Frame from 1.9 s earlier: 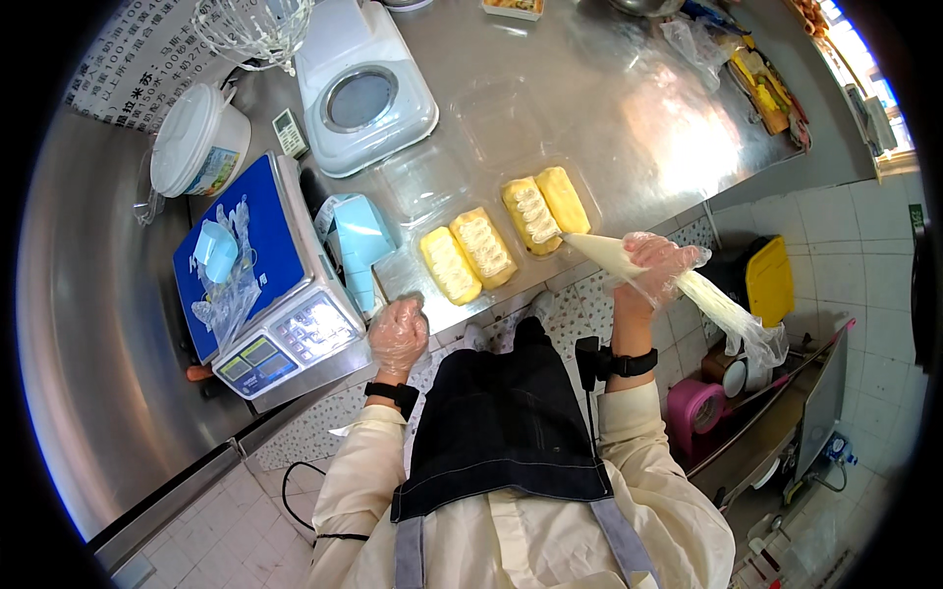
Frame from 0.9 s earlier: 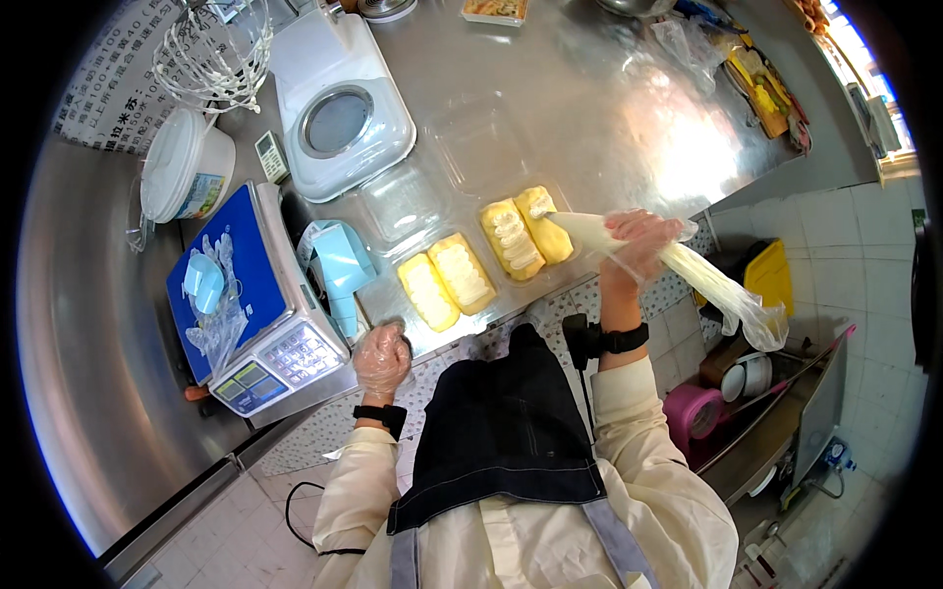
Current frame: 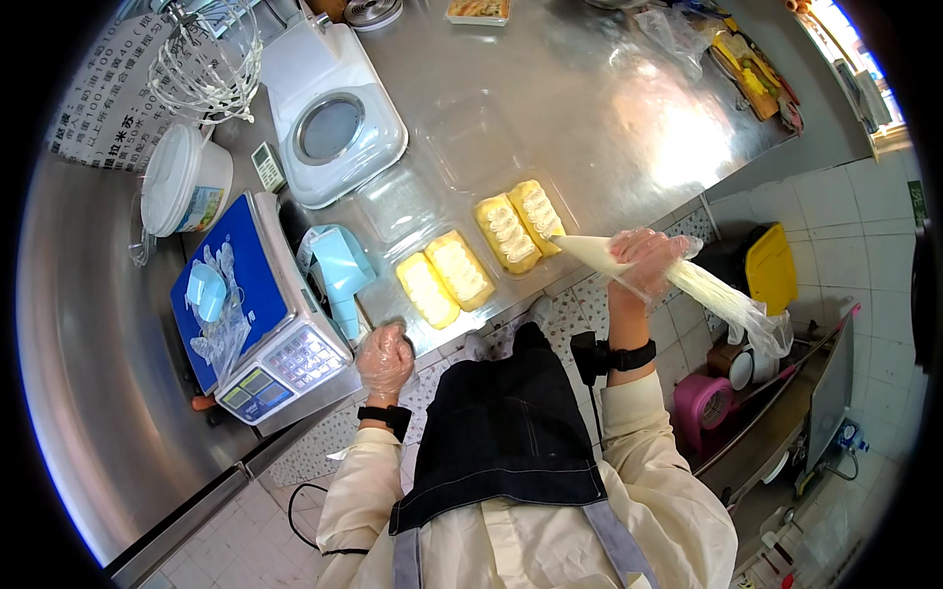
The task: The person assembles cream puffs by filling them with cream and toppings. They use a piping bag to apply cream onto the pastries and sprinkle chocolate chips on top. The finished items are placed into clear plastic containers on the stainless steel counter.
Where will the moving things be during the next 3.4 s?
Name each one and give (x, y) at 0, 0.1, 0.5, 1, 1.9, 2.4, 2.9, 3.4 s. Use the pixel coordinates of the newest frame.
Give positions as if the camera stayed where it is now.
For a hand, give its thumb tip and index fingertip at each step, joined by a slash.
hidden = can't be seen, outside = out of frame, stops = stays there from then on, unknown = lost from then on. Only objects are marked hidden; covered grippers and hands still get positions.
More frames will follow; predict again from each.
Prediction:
piping bag of cream: (654, 265) (666, 263) (669, 268) (719, 110) (622, 145) stops
blue bag of chocolate chips: outside outside outside outside outside outside (698, 2) (795, 5)
left hand: (397, 339)/(399, 330) (398, 338)/(400, 329) (396, 337)/(398, 329) (413, 364)/(415, 354) (701, 201)/(700, 188) (711, 18)/outside outside unknown
right hand: (682, 248)/(652, 259) (692, 250)/(660, 257) (698, 251)/(665, 263) (676, 132)/(684, 153) (802, 229)/(795, 224) (822, 198)/(820, 189) (797, 148)/(795, 142) (804, 77)/(780, 41)

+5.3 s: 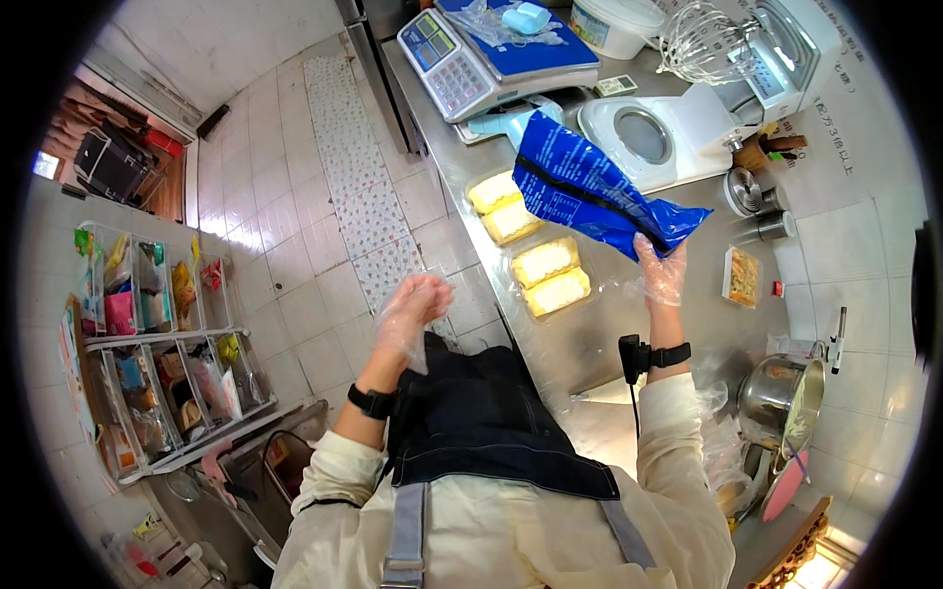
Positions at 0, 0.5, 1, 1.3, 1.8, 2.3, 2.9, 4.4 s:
blue bag of chocolate chips: (597, 191) (579, 194) (577, 198) (591, 196) (591, 196) (601, 192) (584, 234) (629, 236)
left hand: (430, 285)/(437, 281) (406, 307)/(411, 305) (402, 310)/(408, 309) (401, 312)/(406, 312) (400, 314)/(406, 314) (405, 312)/(414, 304) (505, 216)/(544, 209) (515, 241)/(546, 236)
right hand: (634, 236)/(660, 217) (616, 231)/(642, 212) (612, 235)/(638, 213) (626, 236)/(652, 216) (628, 235)/(653, 214) (639, 237)/(666, 218) (637, 268)/(667, 230) (680, 294)/(710, 263)

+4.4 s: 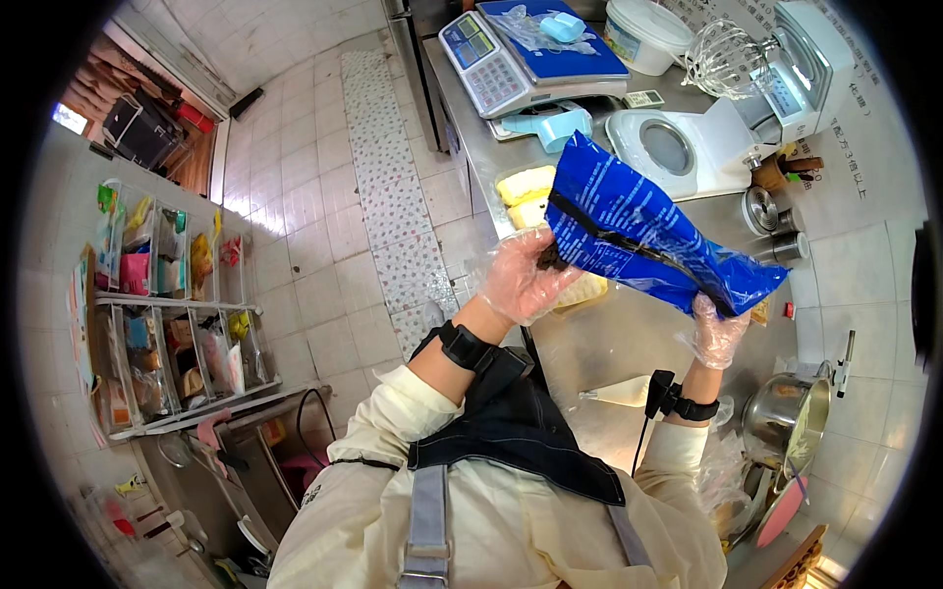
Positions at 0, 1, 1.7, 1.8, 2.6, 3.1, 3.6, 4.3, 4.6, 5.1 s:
blue bag of chocolate chips: (648, 236) (670, 243) (668, 244) (676, 243) (682, 244) (671, 245) (682, 245) (678, 245) (689, 249) (705, 244)
handful of chocolate chips: (551, 259) (571, 262) (569, 266) (570, 266) (573, 268) (571, 270) (574, 271) stops
left hand: (541, 227)/(570, 226) (565, 234)/(585, 237) (562, 238)/(586, 235) (564, 237)/(589, 236) (565, 239)/(589, 236) (567, 239)/(592, 235) (569, 240)/(593, 237) (571, 241)/(597, 241) (569, 242)/(593, 241) (576, 245)/(609, 243)
right hand: (694, 295)/(725, 268) (711, 311)/(735, 291) (708, 316)/(737, 295) (712, 317)/(741, 296) (714, 315)/(744, 290) (720, 314)/(749, 290) (721, 318)/(748, 293) (720, 322)/(746, 298) (716, 324)/(746, 302) (728, 322)/(736, 301)

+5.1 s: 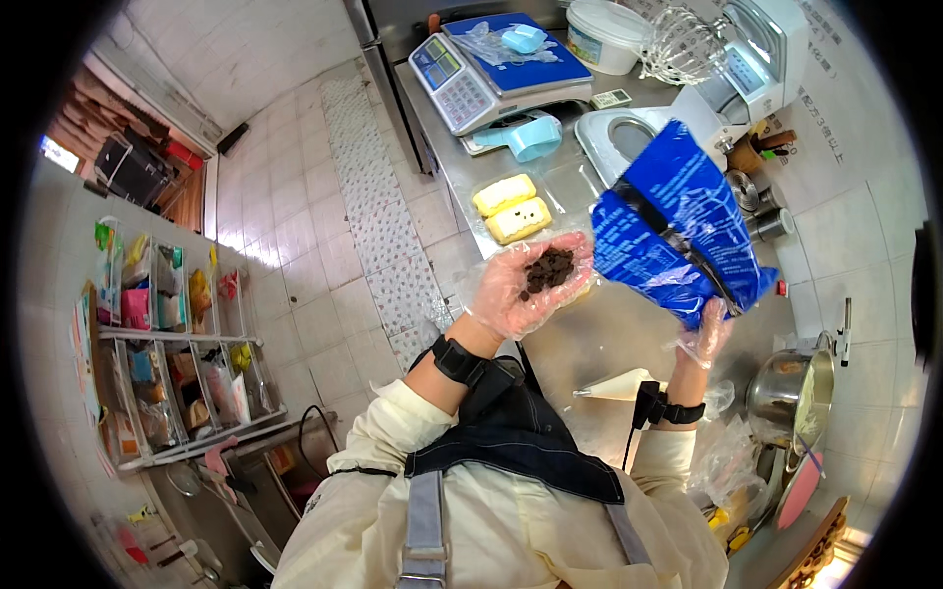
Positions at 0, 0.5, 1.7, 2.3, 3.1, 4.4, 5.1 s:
blue bag of chocolate chips: (679, 228) (737, 235) (690, 202) stops
handful of chocolate chips: (548, 271) (504, 269) (465, 267) (480, 245) (446, 265) (437, 277) (438, 276)
left hand: (543, 244)/(575, 238) (499, 242)/(525, 233) (461, 249)/(481, 237) (477, 224)/(503, 211) (444, 245)/(468, 233) (430, 259)/(454, 244) (433, 256)/(457, 242)
right hand: (710, 300)/(717, 279) (729, 277)/(708, 261) (479, 273)/(465, 243) (497, 237)/(482, 221) (516, 233)/(507, 224) (500, 230)/(486, 227) (533, 220)/(521, 197)

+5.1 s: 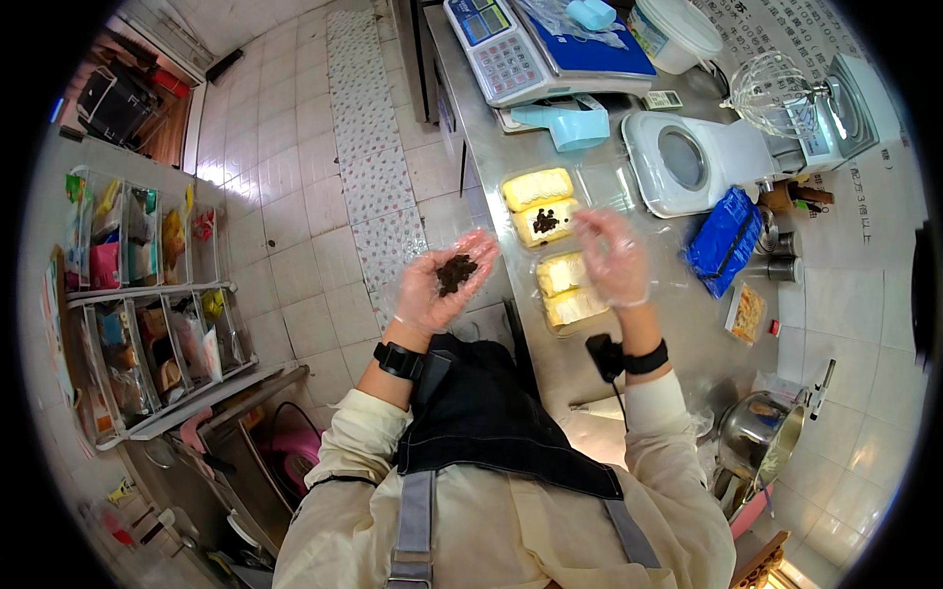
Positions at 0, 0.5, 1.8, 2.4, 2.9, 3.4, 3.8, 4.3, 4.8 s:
handful of chocolate chips: (455, 272) (497, 278) (509, 233) (473, 260) (461, 265) (460, 268) (455, 269) (466, 268) (496, 275)
left hand: (453, 250)/(481, 234) (498, 252)/(530, 242) (513, 210)/(538, 206) (476, 234)/(505, 229) (464, 241)/(491, 231) (461, 244)/(489, 235) (458, 244)/(486, 235) (468, 242)/(498, 233) (493, 262)/(517, 237)
right hand: (578, 236)/(572, 210) (513, 289)/(498, 257) (567, 221)/(558, 213) (572, 217)/(561, 206) (572, 207)/(563, 202) (568, 206)/(567, 203) (573, 197)/(566, 195) (602, 209)/(603, 197) (519, 288)/(512, 250)

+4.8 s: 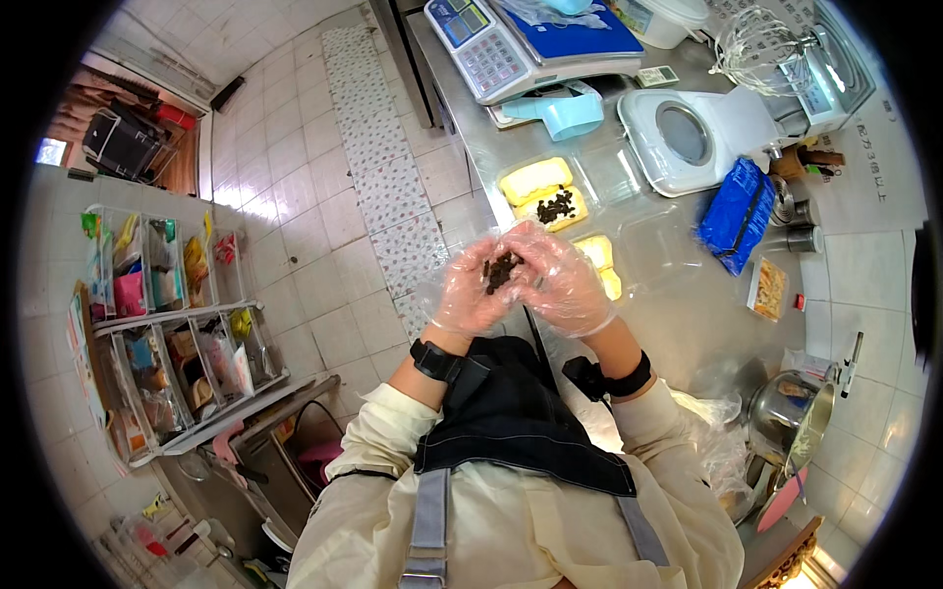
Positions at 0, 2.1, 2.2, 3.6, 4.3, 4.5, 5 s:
handful of chocolate chips: (500, 271) hidden hidden (502, 297) (490, 292) (489, 281) (473, 270)
right hand: (522, 282)/(511, 245) (559, 215)/(558, 211) (557, 216)/(556, 212) (562, 322)/(559, 302) (518, 294)/(509, 279) (534, 266)/(521, 249) (567, 202)/(560, 197)

